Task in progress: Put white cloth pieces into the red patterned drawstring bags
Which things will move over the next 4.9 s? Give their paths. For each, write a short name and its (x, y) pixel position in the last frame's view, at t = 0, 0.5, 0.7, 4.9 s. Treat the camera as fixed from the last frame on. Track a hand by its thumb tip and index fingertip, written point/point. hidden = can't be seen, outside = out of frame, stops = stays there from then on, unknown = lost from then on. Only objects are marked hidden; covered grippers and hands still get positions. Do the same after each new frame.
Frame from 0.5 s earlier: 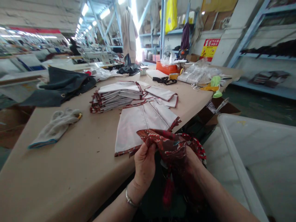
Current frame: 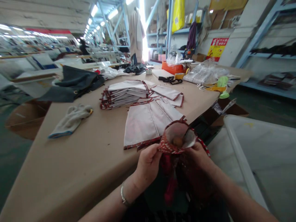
red patterned bag with white lining: (177, 142) (190, 164) (195, 172) (192, 174)
red patterned bag with white lining: (141, 125) (141, 125) (141, 125) (226, 139)
left hand: (163, 150)/(167, 150) (127, 150)/(132, 144) (129, 147)/(133, 147) (152, 142)/(153, 139)

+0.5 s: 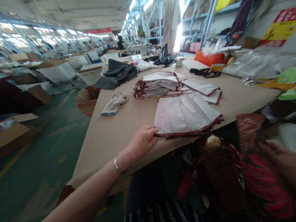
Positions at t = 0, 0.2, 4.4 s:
red patterned bag with white lining: (218, 168) (222, 177) (229, 177)
red patterned bag with white lining: (171, 116) (171, 116) (282, 151)
left hand: (156, 136)/(161, 132) (157, 134)/(160, 135) (182, 134)/(183, 131)

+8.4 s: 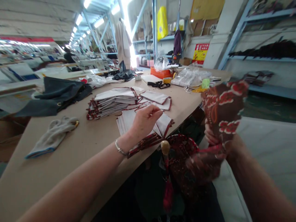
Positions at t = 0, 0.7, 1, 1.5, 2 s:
red patterned bag with white lining: (221, 126) (184, 172) stops
red patterned bag with white lining: (163, 123) (164, 122) (158, 119) (138, 129) (121, 151)
left hand: (162, 114)/(161, 115) (166, 117)/(167, 118) (155, 108)/(158, 112) (128, 150)/(132, 150) (107, 167)/(104, 168)
right hand: (206, 125)/(203, 126) (179, 128)/(178, 124) (155, 115)/(154, 116) (151, 133)/(145, 132) (153, 163)/(146, 154)

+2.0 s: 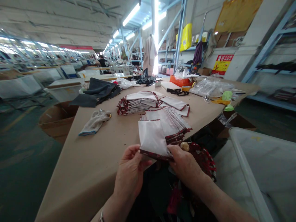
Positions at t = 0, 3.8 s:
red patterned bag with white lining: (154, 141) (204, 167)
left hand: (144, 149)/(141, 150) (156, 142)/(159, 140)
right hand: (173, 158)/(167, 149) (205, 155)/(205, 157)

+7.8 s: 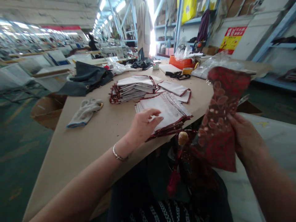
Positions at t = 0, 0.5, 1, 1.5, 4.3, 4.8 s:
red patterned bag with white lining: (220, 120) (193, 167) stops
red patterned bag with white lining: (162, 112) (162, 112) (156, 111) (157, 113) (179, 147) (188, 104)
left hand: (162, 119)/(163, 114) (163, 131)/(161, 130) (161, 131)/(160, 131) (152, 123)/(153, 126) (171, 156)/(167, 160) (150, 139)/(152, 138)
right hand: (220, 116)/(216, 114) (200, 131)/(200, 127) (164, 119)/(162, 119) (170, 111)/(166, 111) (185, 152)/(182, 146) (208, 105)/(202, 107)

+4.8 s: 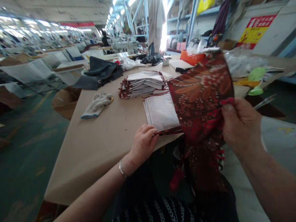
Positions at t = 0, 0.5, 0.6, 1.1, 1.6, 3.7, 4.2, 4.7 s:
red patterned bag with white lining: (201, 102) (230, 163) (207, 165) (197, 170) stops
red patterned bag with white lining: (163, 112) (163, 112) (163, 112) (164, 113) (162, 110) (183, 133) (201, 139) hidden
left hand: (158, 136)/(159, 134) (159, 135)/(161, 136) (159, 135)/(161, 137) (156, 133)/(157, 136) (148, 126)/(150, 128) (181, 138)/(182, 137) (182, 148)/(183, 148) (161, 128)/(164, 127)
right hand: (226, 103)/(217, 105) (228, 144)/(224, 145) (217, 153)/(215, 152) (183, 133)/(178, 131) (175, 112)/(171, 111) (191, 141)/(183, 143) unknown

